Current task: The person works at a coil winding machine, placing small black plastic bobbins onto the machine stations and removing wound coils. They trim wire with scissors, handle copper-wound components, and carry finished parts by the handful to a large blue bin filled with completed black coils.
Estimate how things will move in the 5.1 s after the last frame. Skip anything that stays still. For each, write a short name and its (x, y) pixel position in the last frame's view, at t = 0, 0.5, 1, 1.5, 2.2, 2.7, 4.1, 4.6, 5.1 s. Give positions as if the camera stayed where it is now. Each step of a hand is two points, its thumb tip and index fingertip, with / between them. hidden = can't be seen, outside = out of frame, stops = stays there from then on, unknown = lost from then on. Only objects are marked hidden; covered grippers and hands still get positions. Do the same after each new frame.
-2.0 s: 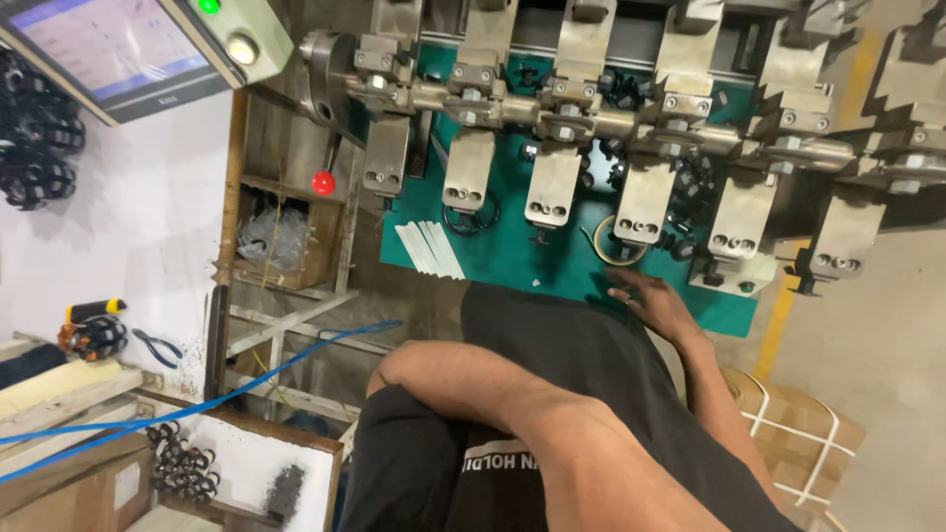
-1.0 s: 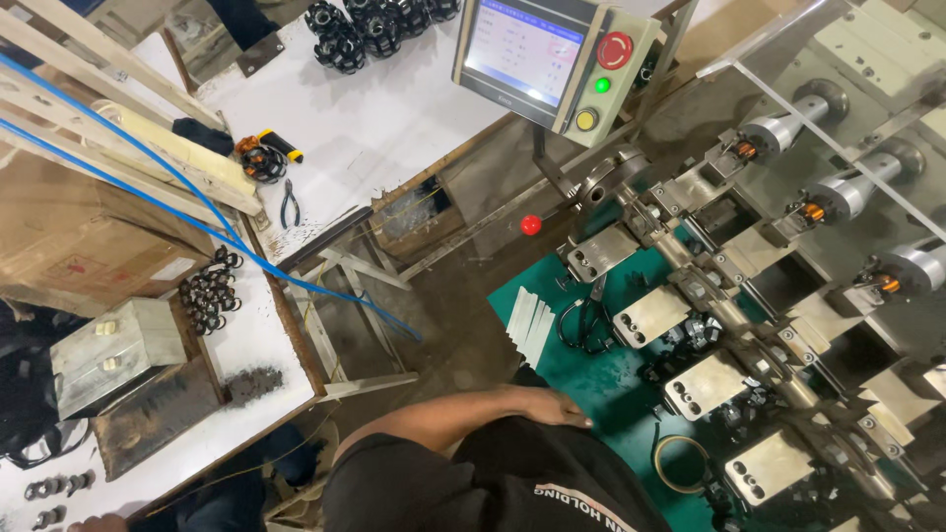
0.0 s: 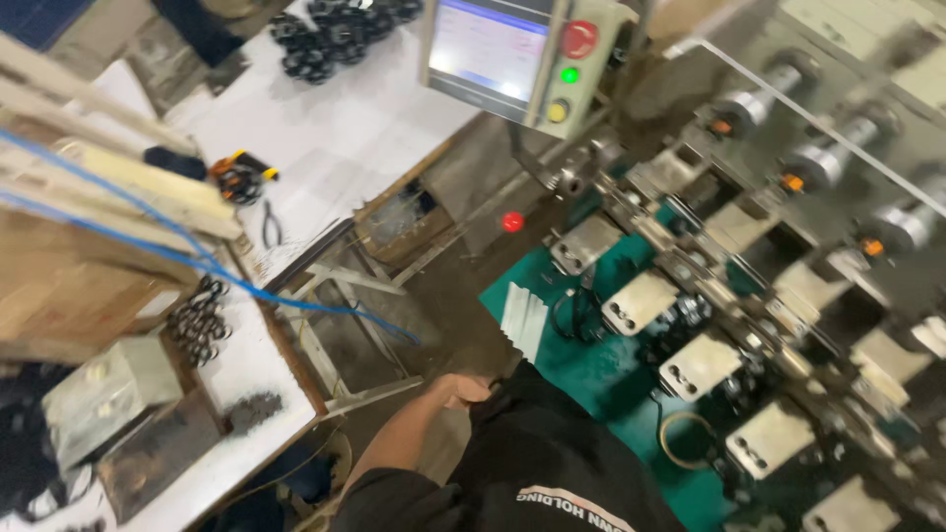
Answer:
rotating steel six-station fixture with long handle: (746, 303) (746, 303) (746, 303) (746, 303) (734, 363) (720, 377) (758, 362) stops
left hand: (500, 399)/(506, 382) (520, 392)/(518, 372) (522, 380)/(512, 378) (430, 294)/(436, 296) (506, 202)/(509, 219) (515, 201)/(512, 216) outside unknown
right hand: (774, 526)/(743, 513) outside outside outside outside outside outside outside outside

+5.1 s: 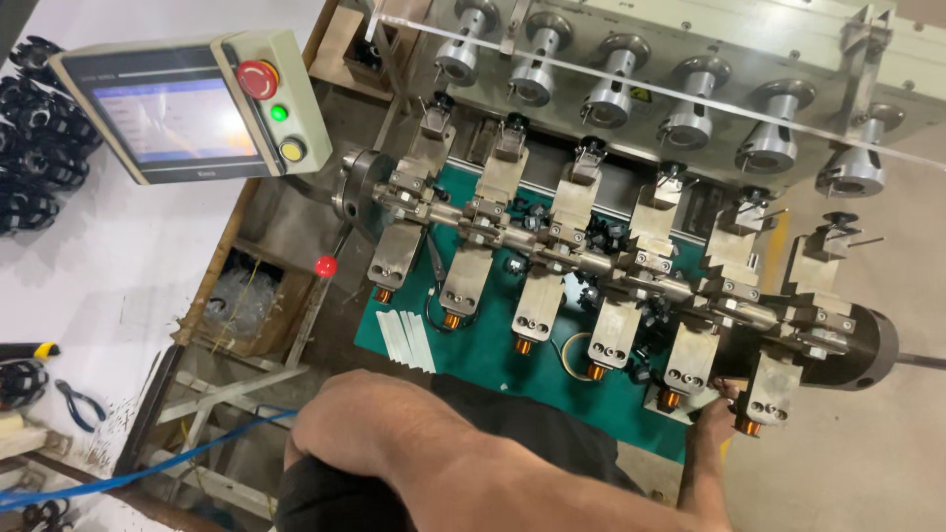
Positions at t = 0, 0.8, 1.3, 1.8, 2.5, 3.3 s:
left hand: outside (437, 389)/(428, 384) (437, 377)/(431, 375) (431, 383)/(431, 385) (551, 432)/(518, 427) (478, 416)/(463, 409)
right hand: (739, 381)/(721, 377) (663, 412)/(694, 365) (644, 401)/(703, 361) (648, 395)/(701, 356) (647, 395)/(712, 343) (589, 375)/(609, 352)

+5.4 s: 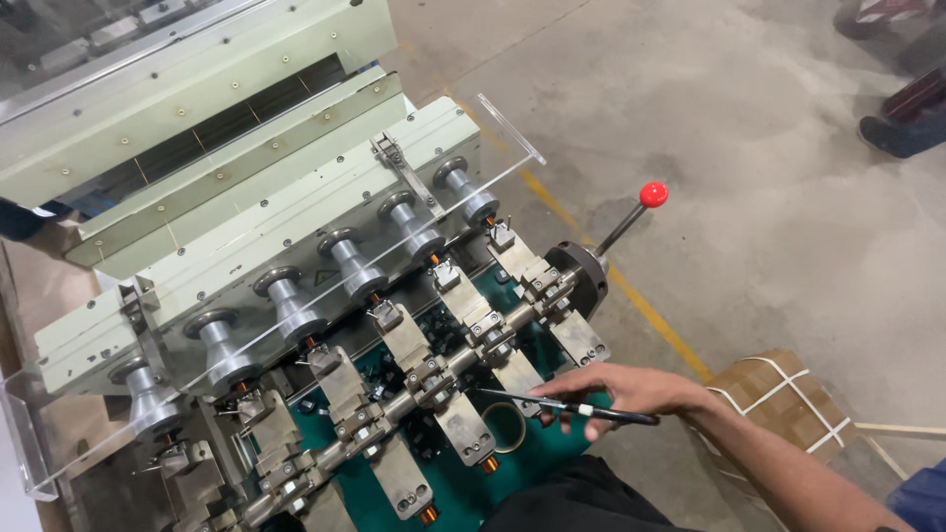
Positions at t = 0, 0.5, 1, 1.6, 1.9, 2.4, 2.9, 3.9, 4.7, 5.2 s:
black-handled scissors: (576, 408) (613, 367) (611, 359) (563, 263) (531, 277) (443, 312) (351, 369) outside (427, 510) (398, 496)
right hand: (592, 451)/(541, 405) (598, 418)/(549, 349) (599, 374)/(561, 313) (574, 307)/(551, 253) (532, 307)/(512, 272) (464, 331)/(454, 309) (374, 385)/(366, 362) outside (456, 493)/(452, 474) (457, 487)/(441, 457)

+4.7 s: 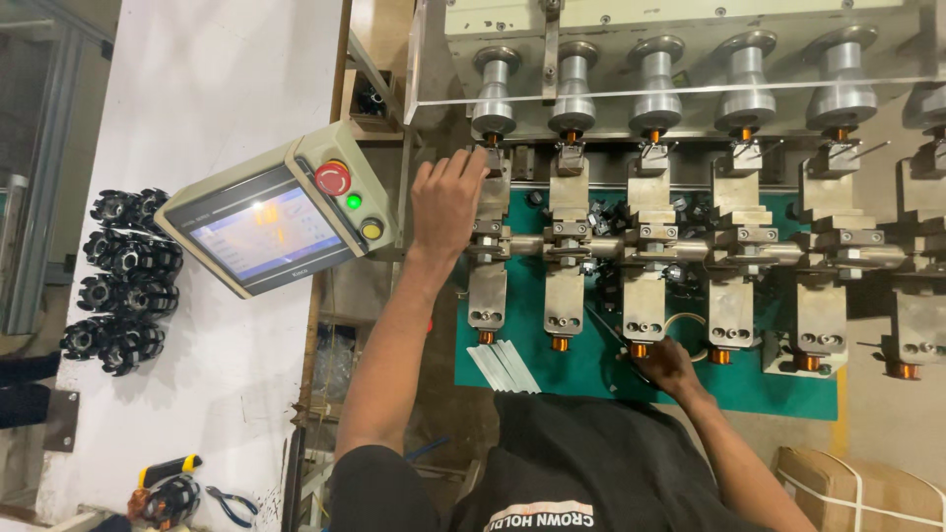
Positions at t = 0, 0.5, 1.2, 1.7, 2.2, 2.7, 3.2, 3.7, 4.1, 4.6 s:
black-handled scissors: (627, 349) (621, 323) (630, 334) stops
copper-wound black bobbin: (906, 369) (906, 369) (906, 369) (906, 369) (906, 369) (906, 369) (906, 369) (906, 369) (873, 389) (597, 391)
left hand: (485, 174)/(482, 158) (496, 182)/(503, 175) (603, 178)/(597, 164) (660, 179)/(658, 178) (723, 184)/(731, 177) (805, 184)/(829, 167) (897, 189)/(935, 168) (936, 185)/(933, 184) (744, 352)/(742, 339) (598, 407)/(585, 371)
right hand: (619, 355)/(621, 340) (632, 352)/(631, 321) (724, 395)/(716, 376) (734, 393)/(721, 379) (728, 390)/(730, 381) (732, 392)/(729, 377) (766, 397)/(757, 384) (905, 385)/(888, 376) (845, 383)/(866, 360) (609, 433)/(604, 387)

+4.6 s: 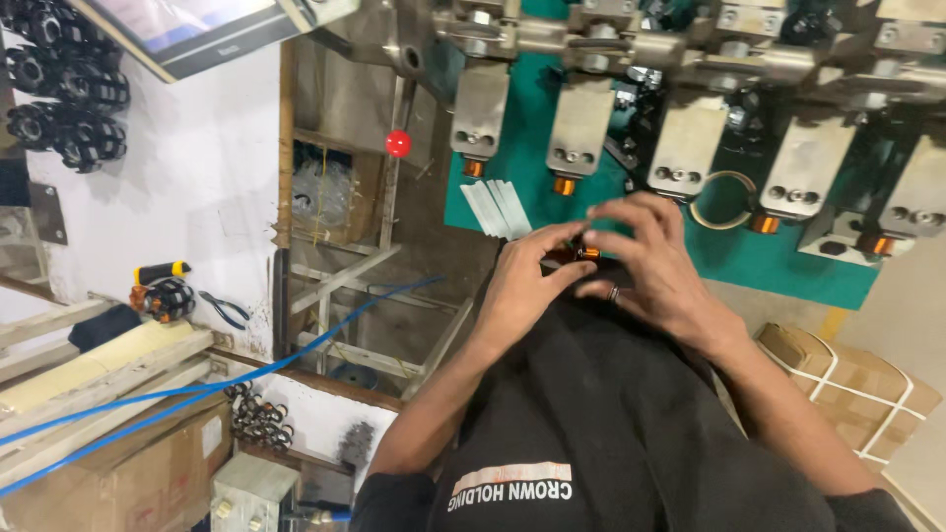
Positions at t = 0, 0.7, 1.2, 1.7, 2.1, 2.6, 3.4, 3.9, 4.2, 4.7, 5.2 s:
copper-wound black bobbin: (587, 250) (446, 238) (512, 290) (436, 248) (394, 201) (398, 190) (423, 203) (492, 236) (508, 275) (526, 256) (543, 255)
white tape strip: hidden hidden hidden (480, 212) (491, 209) (509, 214) (478, 214) (410, 247) (395, 271) (466, 270) hidden
left hand: (587, 267)/(580, 224) (452, 263)/(469, 223) (509, 305)/(525, 263) (435, 264)/(445, 231) (397, 214)/(402, 188) (398, 203)/(397, 176) (428, 218)/(424, 190) (477, 240)/(493, 218) (509, 284)/(517, 253) (546, 258)/(534, 238) (557, 233)/(552, 244)
right hand: (591, 297)/(597, 245) (488, 278)/(488, 270) (552, 270)/(543, 259) (537, 246)/(531, 254) (541, 240)/(537, 243) (549, 253)/(546, 257) (539, 244)/(539, 247) (543, 248)/(550, 255) (521, 239)/(529, 226) (539, 251)/(537, 241) (599, 298)/(590, 263)

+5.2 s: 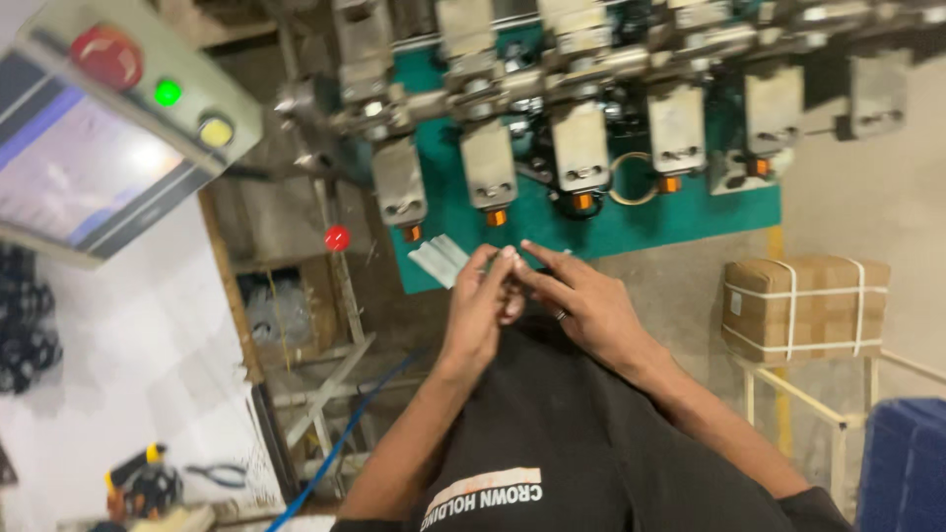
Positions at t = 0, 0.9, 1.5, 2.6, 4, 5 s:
copper-wound black bobbin: (507, 281) (559, 270) (461, 206) stops
copper-wound black bobbin: (760, 166) (625, 256) (464, 253) (460, 297) (410, 288) (513, 278)
white tape strip: (455, 254) (455, 254) (455, 254) (455, 254) (448, 249) (531, 270)
left hand: (510, 257)/(510, 268) (593, 271)/(579, 247) (482, 276)/(458, 237) (474, 316)/(454, 265) (419, 299)/(405, 275) (539, 272)/(529, 260)
right hand: (570, 297)/(548, 271) (640, 258)/(653, 219) (531, 282)/(526, 276) (497, 268)/(491, 265) (488, 280)/(493, 282) (539, 276)/(536, 262)

